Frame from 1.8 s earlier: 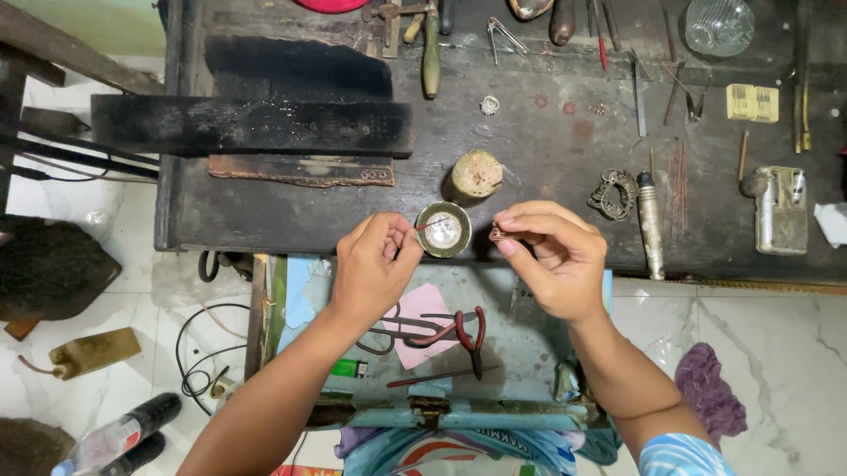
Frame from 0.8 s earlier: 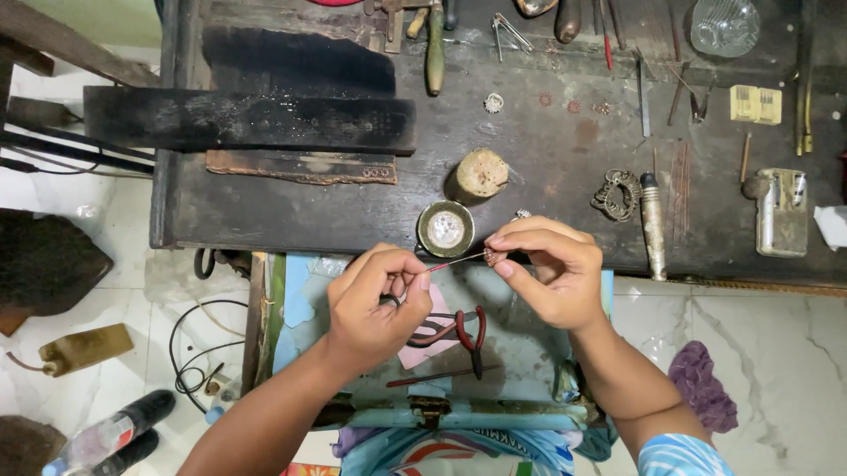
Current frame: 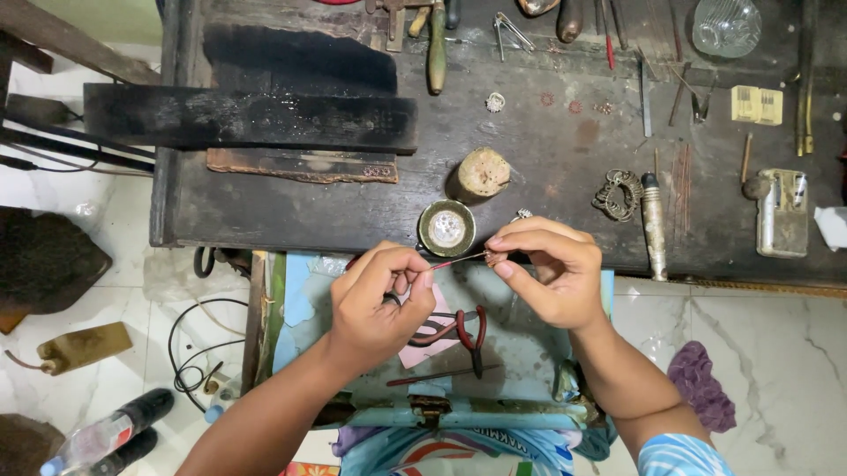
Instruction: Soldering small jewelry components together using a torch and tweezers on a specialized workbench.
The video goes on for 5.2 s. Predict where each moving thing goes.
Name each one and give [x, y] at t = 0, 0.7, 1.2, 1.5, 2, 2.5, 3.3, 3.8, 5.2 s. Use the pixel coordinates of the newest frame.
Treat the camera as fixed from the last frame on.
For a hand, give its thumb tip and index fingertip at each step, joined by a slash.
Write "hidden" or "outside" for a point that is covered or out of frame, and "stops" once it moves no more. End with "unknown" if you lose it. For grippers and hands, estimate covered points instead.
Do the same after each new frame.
thin red-handled applicator: [450, 263] [449, 261] [449, 262] [449, 262] [452, 262] [432, 251] [432, 229] [432, 228] [450, 261]
small copper jewelry setting: [494, 257] [493, 256] [492, 255] [492, 252] [493, 248] [493, 247] [502, 249] [506, 238] [498, 260]
left hand: [426, 266]/[423, 270] [425, 265]/[422, 269] [425, 265]/[424, 267] [424, 265]/[424, 269] [425, 265]/[424, 270] [411, 256]/[412, 260] [411, 235]/[411, 239] [412, 235]/[411, 239] [427, 264]/[425, 266]
right hand: [493, 260]/[494, 249] [493, 260]/[494, 249] [490, 259]/[491, 247] [490, 258]/[493, 245] [489, 257]/[496, 241] [488, 257]/[495, 241] [503, 258]/[506, 244] [509, 243]/[511, 228] [502, 260]/[498, 253]

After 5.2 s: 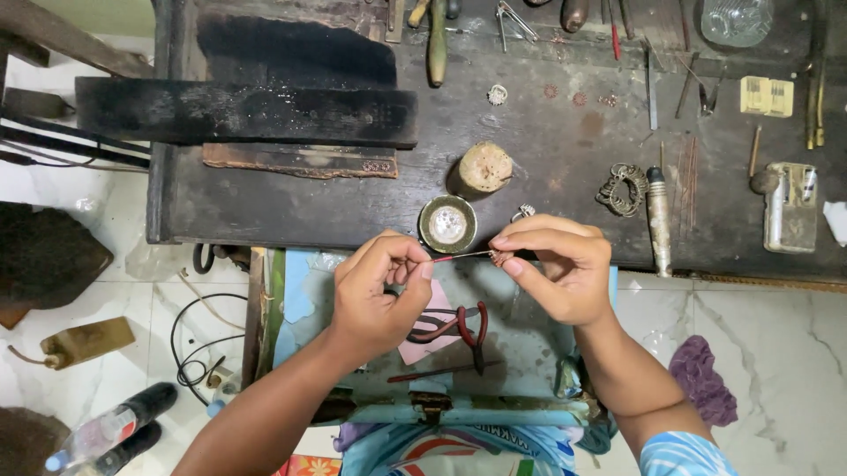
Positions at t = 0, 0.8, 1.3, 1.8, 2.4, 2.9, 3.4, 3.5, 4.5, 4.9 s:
thin red-handled applicator: [451, 258] [449, 253] [427, 221] [427, 220] [431, 234] [448, 257] stops
small copper jewelry setting: [500, 257] [499, 254] [503, 236] [505, 235] [501, 239] [496, 251] stops
left hand: [427, 261]/[426, 263] [423, 257]/[420, 261] [407, 229]/[406, 232] [410, 226]/[410, 233] [411, 240]/[411, 246] [426, 262]/[423, 266] stops
right hand: [504, 257]/[500, 249] [501, 256]/[497, 249] [508, 240]/[508, 230] [507, 241]/[509, 226] [502, 245]/[504, 231] [492, 255]/[495, 243] stops

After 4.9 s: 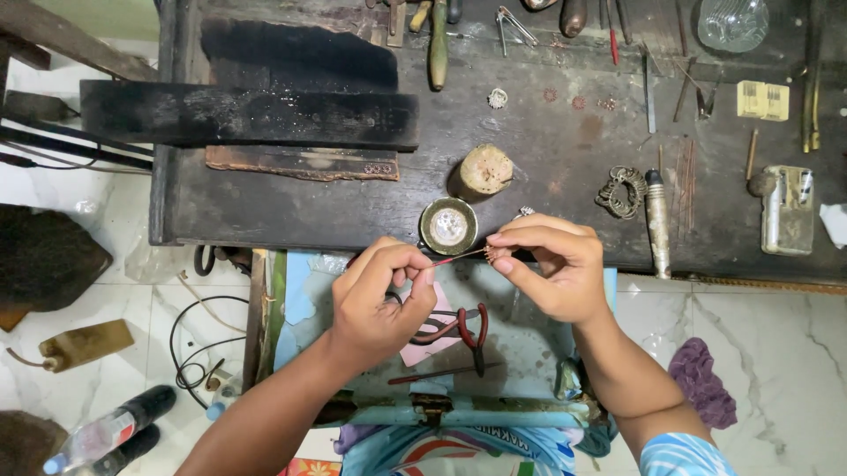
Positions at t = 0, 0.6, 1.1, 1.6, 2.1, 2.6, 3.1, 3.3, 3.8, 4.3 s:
thin red-handled applicator: [451, 259] [451, 259] [430, 223] [431, 222] [434, 234] [454, 258] stops
small copper jewelry setting: [496, 253] [495, 251] [505, 230] [505, 232] [503, 242] [500, 253] [500, 253] [499, 253] [498, 251] [497, 246]
left hand: [427, 263]/[427, 267] [426, 263]/[427, 267] [412, 228]/[409, 232] [414, 229]/[412, 234] [415, 239]/[416, 244] [429, 263]/[427, 270] stops
right hand: [493, 256]/[492, 245] [491, 255]/[494, 245] [503, 236]/[509, 225] [501, 238]/[506, 227] [501, 245]/[502, 234] [494, 255]/[497, 246] stops

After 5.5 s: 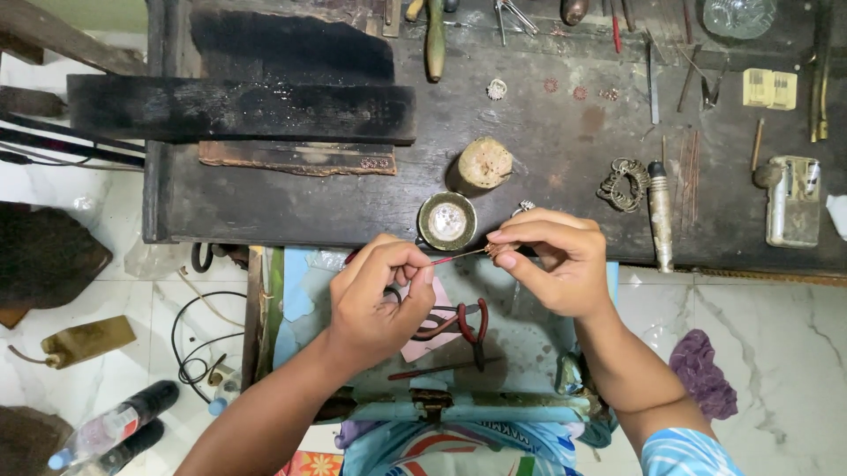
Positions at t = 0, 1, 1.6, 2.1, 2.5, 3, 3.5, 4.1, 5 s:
thin red-handled applicator: [451, 258] [453, 259] [452, 259] [450, 254] [452, 255] [452, 256] [428, 222] stops
left hand: [427, 262]/[426, 264] [429, 264]/[430, 264] [428, 261]/[430, 263] [425, 260]/[423, 258] [429, 259]/[426, 260] [430, 260]/[427, 260] [406, 228]/[405, 232] [408, 224]/[407, 225] [414, 224]/[411, 231]
right hand: [496, 249]/[494, 241] [497, 249]/[495, 245] [498, 247]/[496, 243] [493, 248]/[497, 240] [493, 250]/[500, 242] [492, 250]/[499, 242] [500, 241]/[505, 232] stops

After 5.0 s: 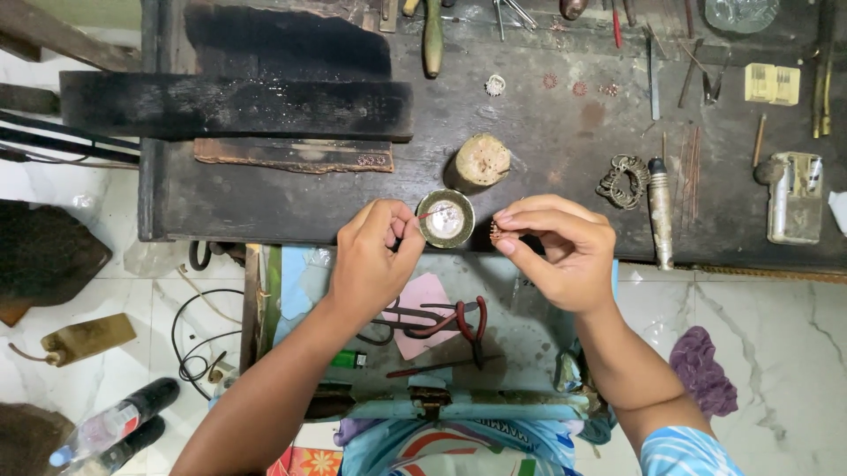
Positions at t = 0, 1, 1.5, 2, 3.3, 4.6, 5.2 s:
thin red-handled applicator: [427, 213] [453, 256] [453, 256] [452, 256] [433, 241] [427, 215] [431, 214]
small copper jewelry setting: [499, 233] [497, 243] [497, 242] [497, 243] [496, 241] [506, 216] [504, 218]
left hand: [412, 221]/[409, 228] [428, 262]/[426, 264] [429, 261]/[429, 265] [427, 261]/[425, 263] [409, 246]/[408, 251] [407, 222]/[408, 220] [411, 220]/[412, 221]
right hand: [500, 236]/[505, 225] [494, 248]/[500, 238] [495, 247]/[500, 239] [495, 247]/[500, 239] [494, 244]/[499, 236] [508, 223]/[514, 209] [506, 224]/[511, 210]

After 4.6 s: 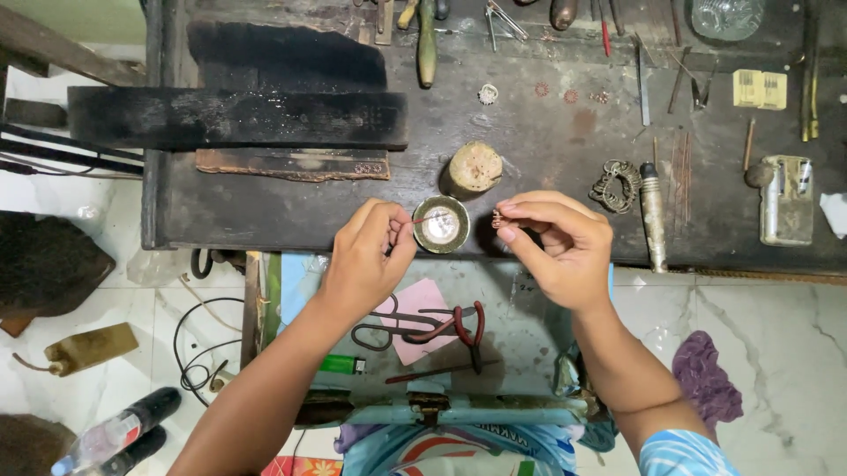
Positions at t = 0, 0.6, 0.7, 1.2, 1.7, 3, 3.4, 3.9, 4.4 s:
thin red-handled applicator: [423, 219] [427, 219] [427, 219] [429, 219] [442, 245] [445, 246] stops
small copper jewelry setting: [500, 219] [498, 221] [498, 221] [495, 225] [490, 238] stops
left hand: [404, 227]/[405, 225] [408, 225]/[409, 226] [409, 227]/[409, 226] [410, 228]/[410, 228] [412, 253]/[415, 253] [417, 251]/[422, 248] stops
right hand: [502, 227]/[507, 213] [500, 228]/[505, 214] [498, 228]/[503, 214] [497, 229]/[500, 217] [490, 241]/[491, 230] [487, 245]/[484, 235] stops

